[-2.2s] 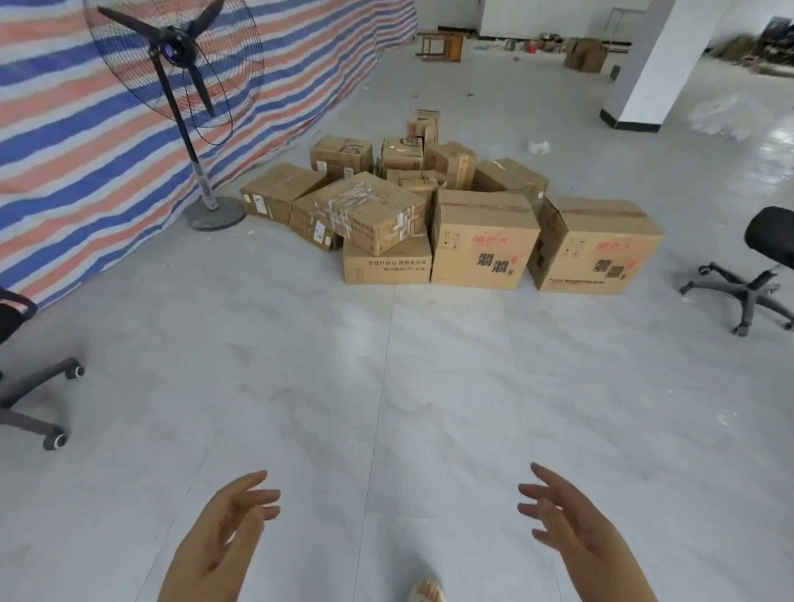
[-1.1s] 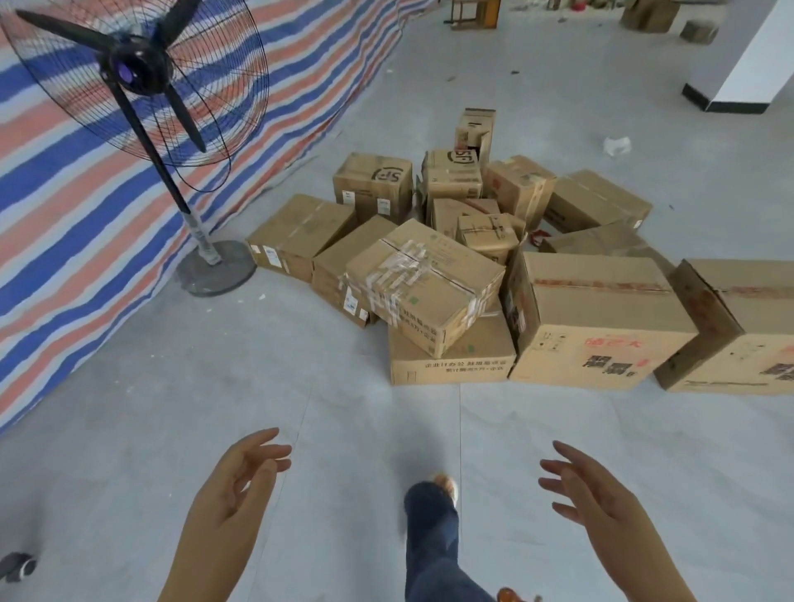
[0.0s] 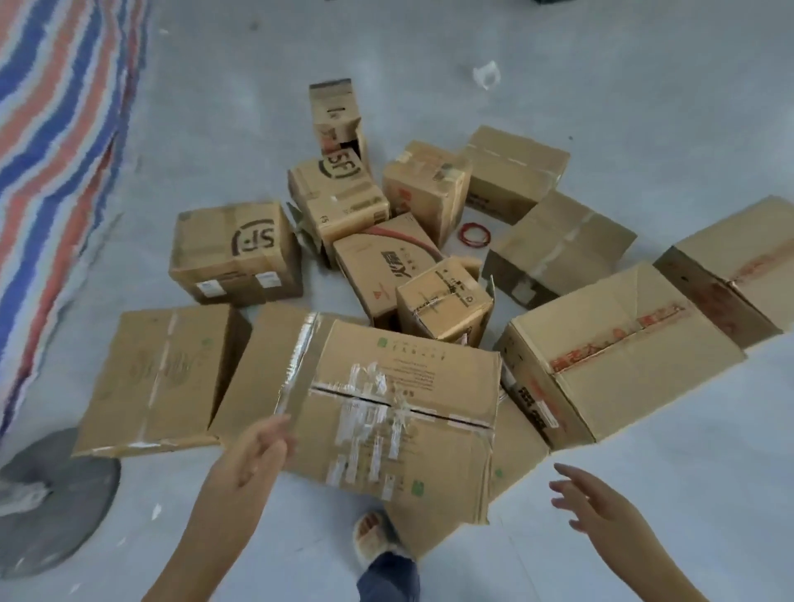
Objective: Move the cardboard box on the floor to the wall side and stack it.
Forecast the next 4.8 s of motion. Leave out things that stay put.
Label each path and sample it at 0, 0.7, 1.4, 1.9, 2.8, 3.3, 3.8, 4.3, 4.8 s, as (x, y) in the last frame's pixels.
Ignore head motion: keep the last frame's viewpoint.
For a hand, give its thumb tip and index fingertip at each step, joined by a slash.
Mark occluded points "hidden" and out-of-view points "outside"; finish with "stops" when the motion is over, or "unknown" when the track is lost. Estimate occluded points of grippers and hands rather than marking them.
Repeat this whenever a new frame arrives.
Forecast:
cardboard box with many white tape strips: (395, 417) (396, 415) (395, 432) (374, 449) outside hidden hidden hidden hidden
left hand: (281, 441)/(292, 421) (312, 427)/(306, 418) (284, 404)/(285, 423) (205, 486)/(226, 516) unknown
right hand: (560, 481)/(548, 466) (485, 463)/(484, 462) (510, 409)/(510, 420) (488, 361)/(487, 372) outside unknown

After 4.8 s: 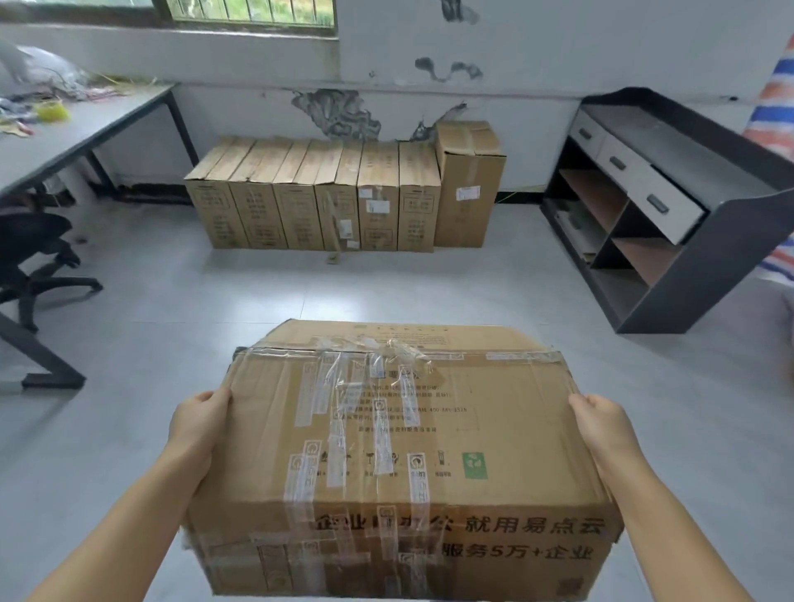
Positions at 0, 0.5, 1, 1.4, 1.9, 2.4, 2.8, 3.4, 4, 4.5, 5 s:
cardboard box with many white tape strips: (401, 454) (410, 324) (410, 258) (404, 201) (395, 172) (393, 158) (390, 154) (395, 167) (406, 164) stops
left hand: (225, 391)/(233, 405) (295, 253)/(302, 266) (324, 189)/(329, 196) (333, 129)/(335, 134) (338, 111)/(343, 113) (346, 95)/(347, 99) (349, 99)/(350, 102) (360, 131)/(354, 134) (372, 85)/(373, 85) (371, 76)/(376, 80) (418, 105)/(424, 106)
right hand: (574, 401)/(586, 413) (526, 244)/(535, 241) (496, 181)/(499, 176) (478, 142)/(479, 136) (454, 108)/(455, 106) (443, 100)/(443, 105) (438, 101)/(438, 107) (437, 131)/(442, 128) (430, 101)/(432, 95) (421, 115)/(426, 111) (416, 144)/(426, 143)

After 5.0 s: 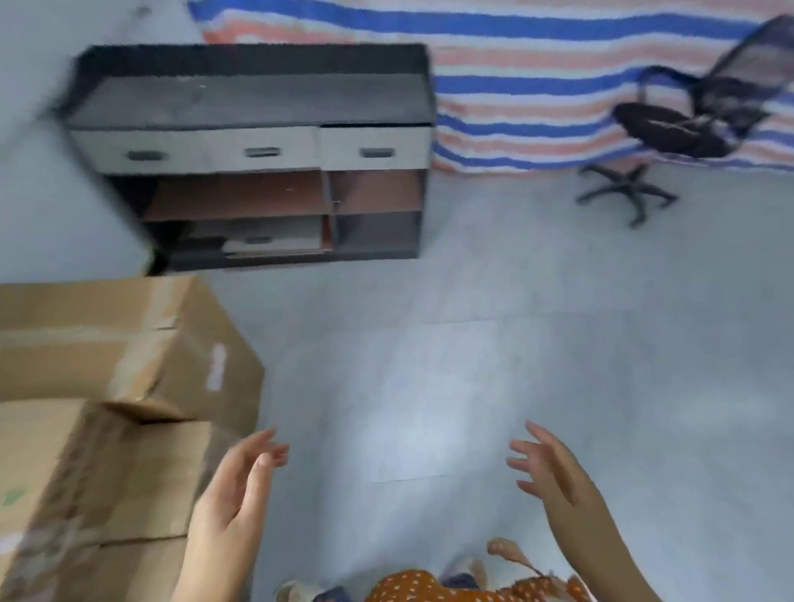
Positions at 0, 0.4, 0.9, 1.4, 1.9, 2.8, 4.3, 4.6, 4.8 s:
left hand: (266, 459)/(282, 436) (578, 384)/(597, 379) (758, 303)/outside outside outside outside unknown
right hand: (532, 456)/(520, 427) outside outside outside outside outside unknown

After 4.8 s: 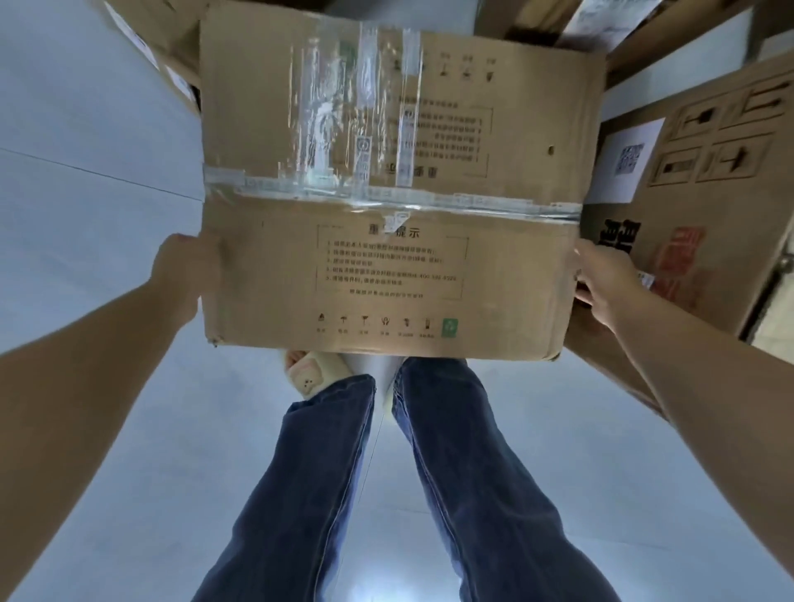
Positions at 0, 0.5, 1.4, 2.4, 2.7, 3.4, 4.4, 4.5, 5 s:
flat cardboard box with white-taped seam: (397, 196) (357, 292) outside outside outside outside outside outside outside
right hand: (571, 236)/(561, 249) (787, 274)/(739, 270) unknown

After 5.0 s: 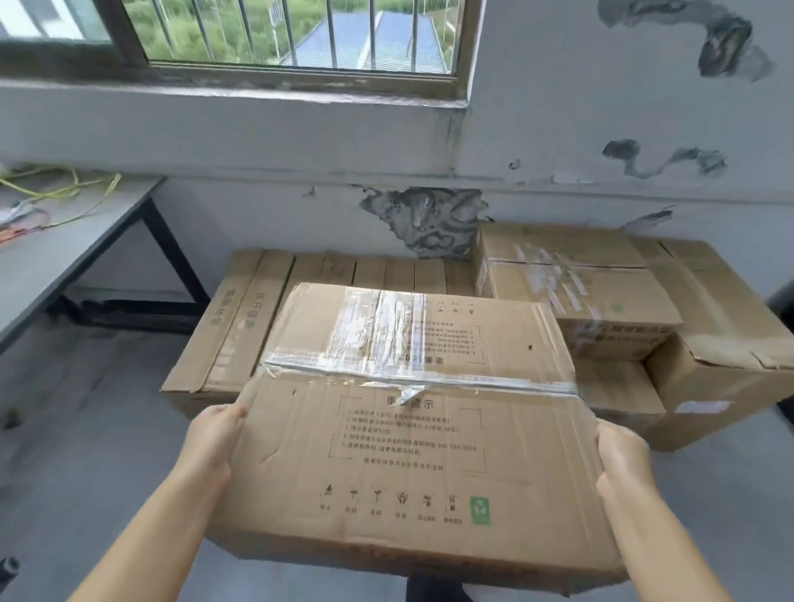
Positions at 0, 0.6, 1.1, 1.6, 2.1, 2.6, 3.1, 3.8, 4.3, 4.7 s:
flat cardboard box with white-taped seam: (418, 425) (402, 258) (404, 266) (406, 244) (406, 244) (406, 244) (406, 244) hidden hidden hidden
left hand: (242, 412)/(241, 412) (300, 258)/(297, 260) (332, 279)/(323, 278) (349, 235)/(350, 225) (351, 248)/(361, 233) (411, 235)/(429, 223) (476, 363)/(503, 366) unknown
right hand: (588, 424)/(586, 417) (503, 261)/(503, 261) (481, 286)/(483, 282) (486, 255)/(485, 242) (516, 273)/(518, 260) (518, 377)/(538, 358) outside unknown

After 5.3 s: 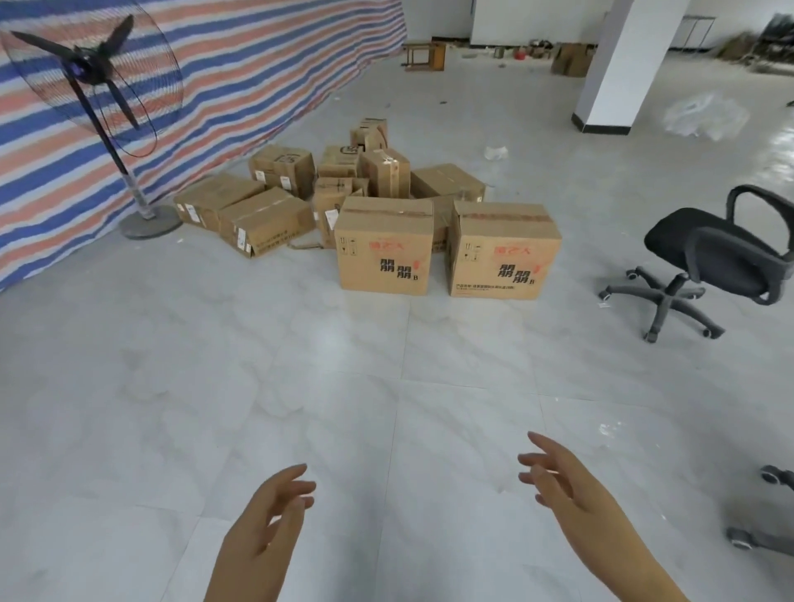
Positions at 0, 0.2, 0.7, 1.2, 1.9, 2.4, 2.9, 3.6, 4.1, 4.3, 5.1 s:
large cardboard box with red-printed tape: (502, 249) (502, 249) (502, 249) (502, 249) (502, 249) (502, 249) (491, 247) (530, 227) (538, 235) (539, 234) (526, 233)
left hand: (294, 506)/(311, 479) (311, 403)/(328, 381) (415, 239)/(426, 230) (517, 192)/(526, 183) (545, 140)/(551, 132) (541, 176)/(539, 174) (543, 235)/(548, 245) (537, 214)/(541, 213) (526, 212)/(531, 221) (533, 210)/(538, 219) (598, 191)/(597, 202)
right hand: (532, 474)/(523, 441) (509, 399)/(503, 375) (540, 301)/(542, 287) (638, 214)/(635, 204) (628, 146)/(626, 142) (573, 154)/(568, 152) (525, 209)/(524, 212) (538, 177)/(538, 181) (527, 188)/(529, 196) (532, 186)/(533, 196) (531, 154)/(525, 163)

